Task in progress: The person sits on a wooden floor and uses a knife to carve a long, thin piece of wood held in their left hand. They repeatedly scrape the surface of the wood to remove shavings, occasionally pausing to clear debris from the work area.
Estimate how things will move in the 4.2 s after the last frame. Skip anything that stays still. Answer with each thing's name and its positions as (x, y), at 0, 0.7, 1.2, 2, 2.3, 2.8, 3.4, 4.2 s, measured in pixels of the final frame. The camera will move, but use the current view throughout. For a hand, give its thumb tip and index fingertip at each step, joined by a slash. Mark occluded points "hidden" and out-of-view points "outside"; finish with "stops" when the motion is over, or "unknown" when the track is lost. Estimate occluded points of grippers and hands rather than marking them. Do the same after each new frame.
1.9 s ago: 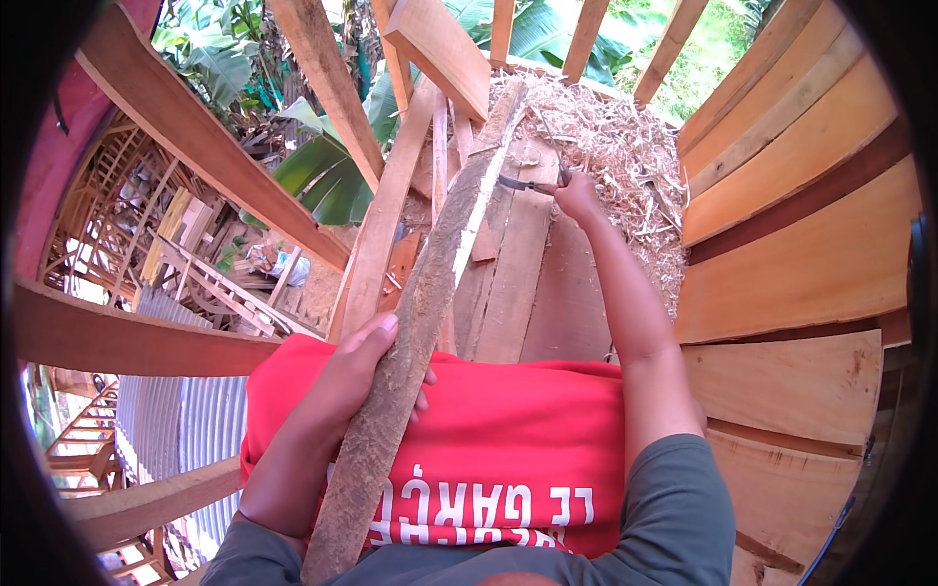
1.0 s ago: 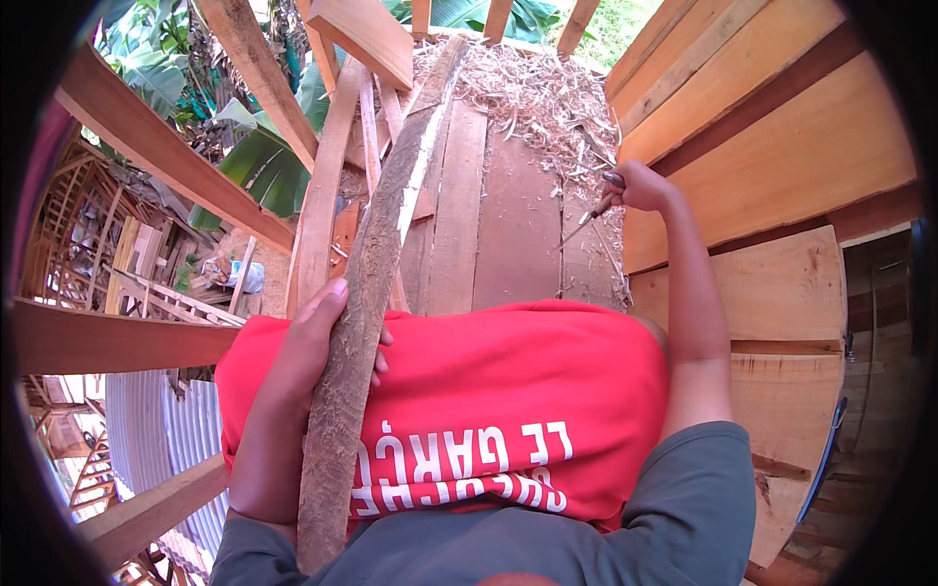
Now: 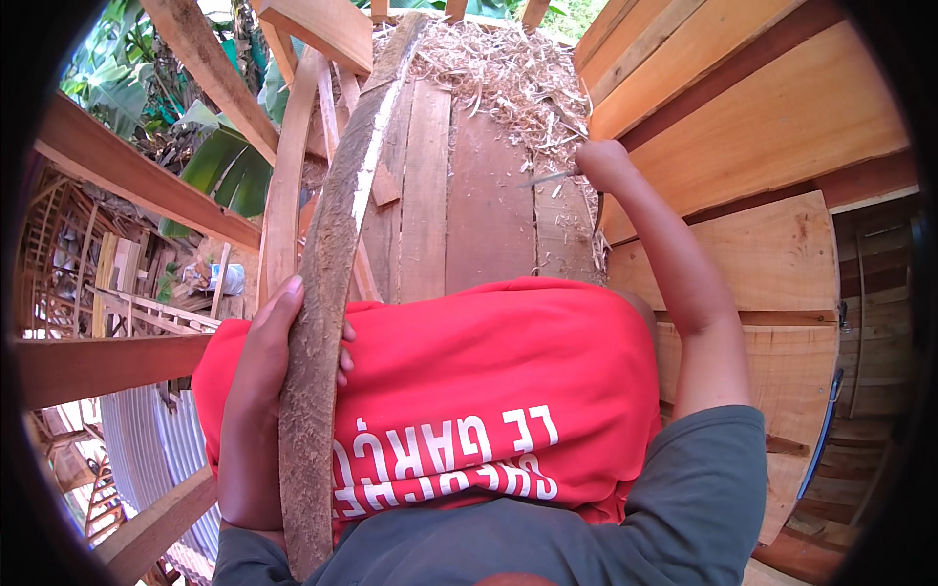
curved knife with pale wooden handle: (573, 173) (582, 194) (588, 208) (571, 138) (544, 224) (523, 205) (496, 191) (526, 155)
straight knife with dark handle: (577, 135) (573, 135) (584, 164) (606, 121) (554, 173) (539, 149) (517, 143) (558, 113)
right hand: (593, 173)/(591, 173) (602, 144)/(603, 147) (601, 185)/(603, 179) (595, 145)/(604, 147) (565, 198)/(575, 185) (553, 176)/(561, 169) (527, 170)/(539, 165) (556, 152)/(567, 150)

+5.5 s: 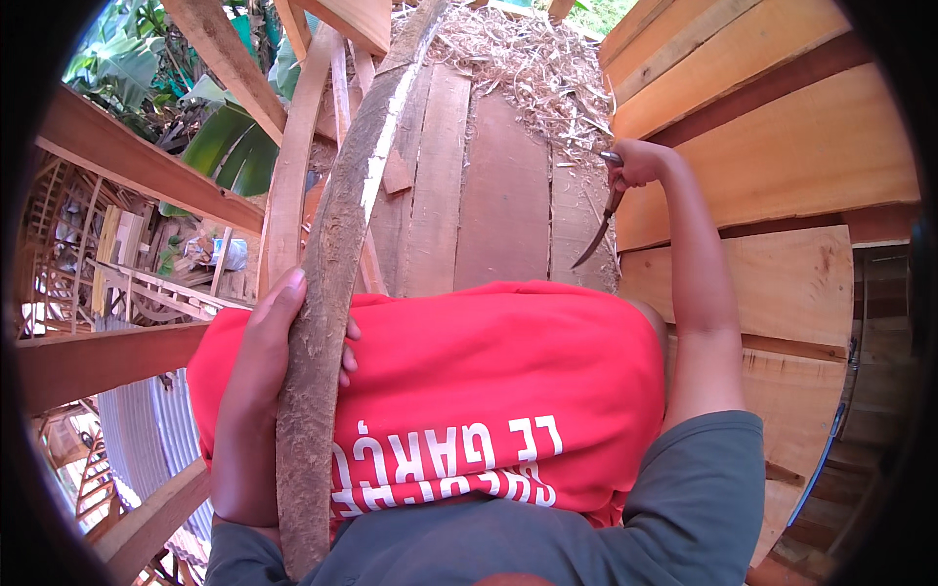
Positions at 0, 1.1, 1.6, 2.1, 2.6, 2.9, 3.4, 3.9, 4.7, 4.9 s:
long bark-covered wooden stick: (331, 267) (333, 266) (330, 270) (336, 279) (337, 286) (333, 284) (339, 275) (330, 272) (339, 269) (327, 271)
curved knife with pale wooden handle: (607, 218) (631, 255) (627, 197) (583, 201) (540, 207) stops
straight knife with dark handle: (602, 155) (588, 204) (638, 136) (575, 204) (581, 195) (586, 263) (589, 256) (589, 237) (594, 260) (563, 217)
right hand: (623, 183)/(624, 179) (618, 211)/(617, 214) (644, 177)/(647, 177) (575, 233)/(572, 235) (551, 207)/(566, 217) (545, 235)/(562, 260) (538, 236)/(578, 262) (537, 226)/(588, 248) (553, 237)/(564, 260) (527, 223)/(568, 234)

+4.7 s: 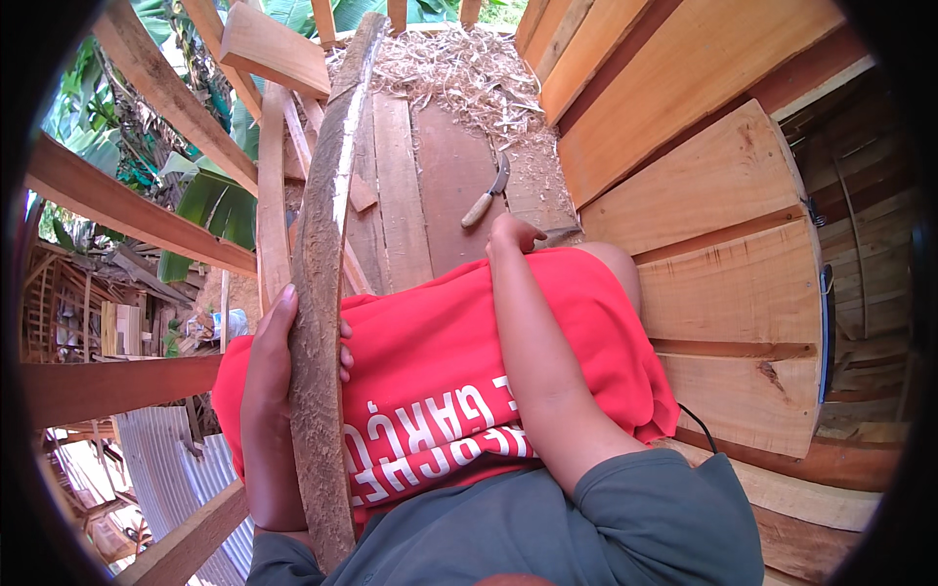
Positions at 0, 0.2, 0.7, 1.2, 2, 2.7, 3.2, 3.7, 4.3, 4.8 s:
straight knife with dark handle: (554, 231) (510, 200) (545, 230) (544, 223) (519, 200) (521, 174) (522, 174) (520, 164) outside (532, 187)
right hand: (510, 222)/(527, 240) (479, 215)/(519, 214) (497, 226)/(527, 235) (501, 226)/(529, 233) (498, 215)/(514, 215) (538, 185)/(536, 187) (540, 184)/(539, 186) (538, 173)/(535, 176) (533, 5)/(541, 7) (552, 202)/(553, 201)

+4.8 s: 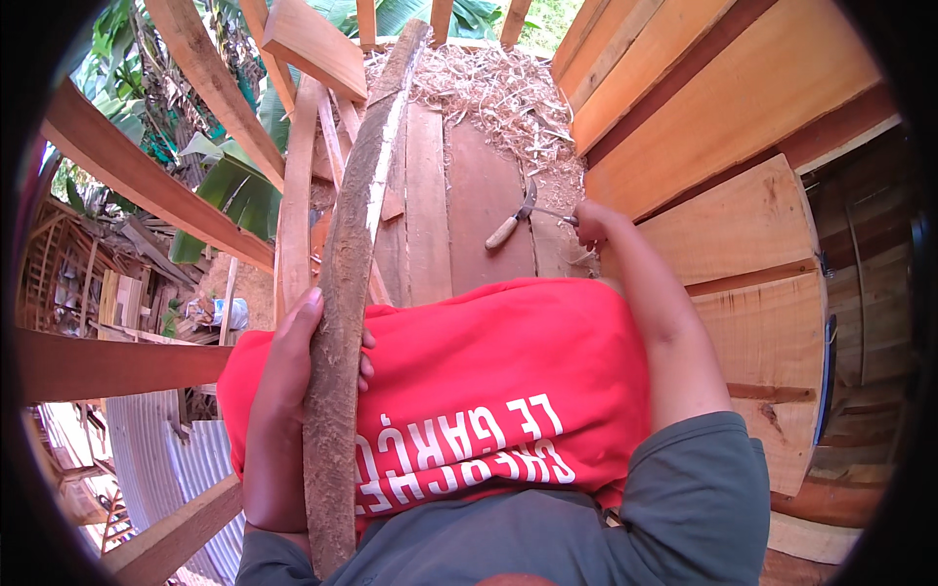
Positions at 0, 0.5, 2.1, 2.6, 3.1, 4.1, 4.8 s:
curved knife with pale wooden handle: (517, 217) (517, 217) (521, 214) (501, 211) (493, 209) (575, 270) (580, 273)
straight knife with dark handle: (564, 218) (584, 234) (535, 192) (486, 194) (442, 204) stops
right hand: (582, 236)/(582, 235) (589, 260)/(590, 250) (510, 222)/(533, 223) (469, 220)/(495, 213) (478, 216)/(499, 216) (549, 263)/(570, 275) (554, 260)/(563, 269)

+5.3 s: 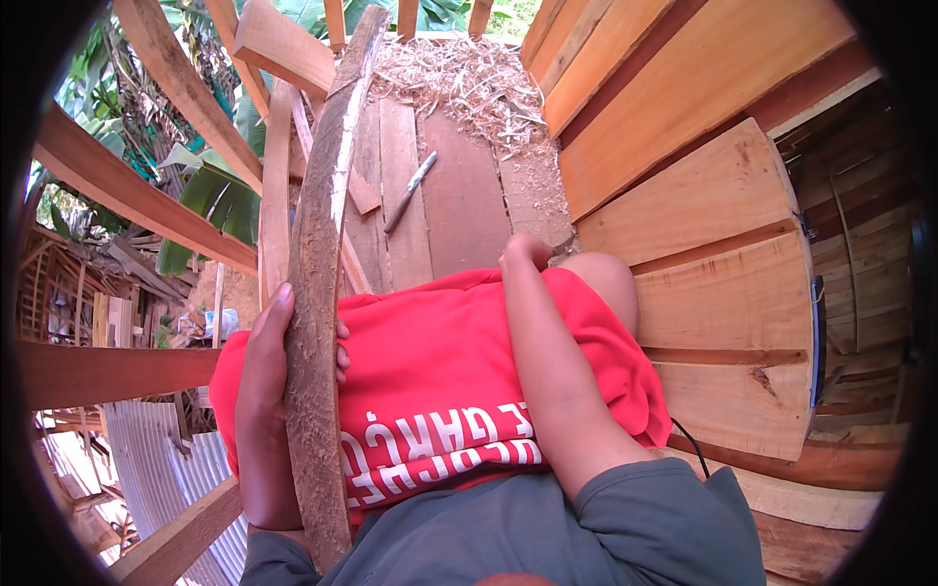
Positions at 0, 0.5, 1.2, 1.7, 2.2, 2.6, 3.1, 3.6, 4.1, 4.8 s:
curved knife with pale wooden handle: (557, 251) (543, 243) (523, 227) (509, 242) (516, 219) (527, 216) (531, 218) (531, 189) (540, 222) (537, 215)
right hand: (535, 245)/(544, 256) (515, 239)/(543, 248) (490, 223)/(525, 230) (473, 235)/(511, 241) (481, 213)/(519, 221) (496, 205)/(528, 214) (493, 219)/(534, 221) (501, 190)/(534, 185) (503, 213)/(538, 224) (503, 196)/(533, 214)

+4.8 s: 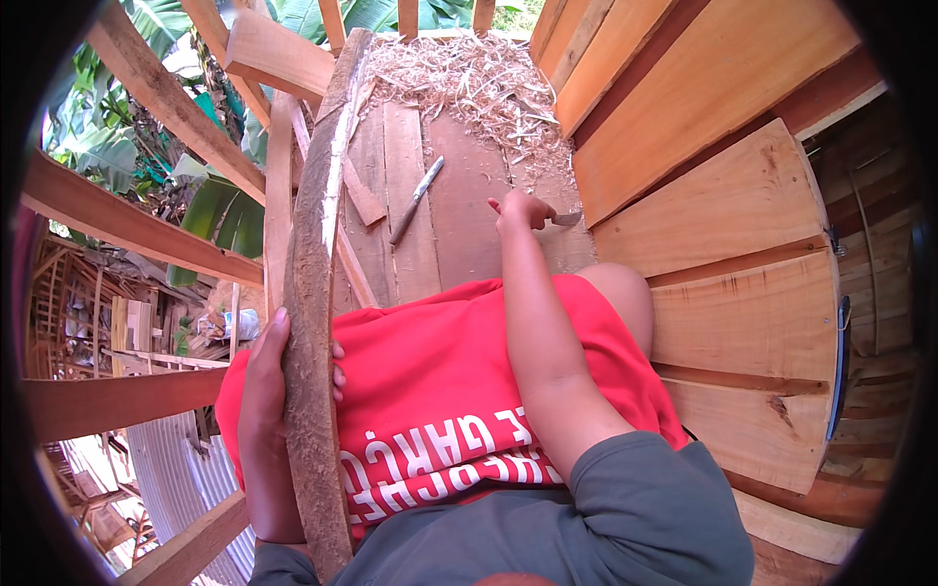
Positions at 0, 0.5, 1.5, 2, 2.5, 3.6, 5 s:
curved knife with pale wooden handle: (555, 218) (554, 219) (541, 186) (557, 181) (556, 198) (552, 194) (536, 142)
right hand: (520, 199)/(551, 217) (518, 201)/(550, 218) (508, 195)/(540, 186) (556, 170)/(569, 180) (557, 187)/(574, 190) (565, 188)/(555, 183) (553, 144)/(540, 139)

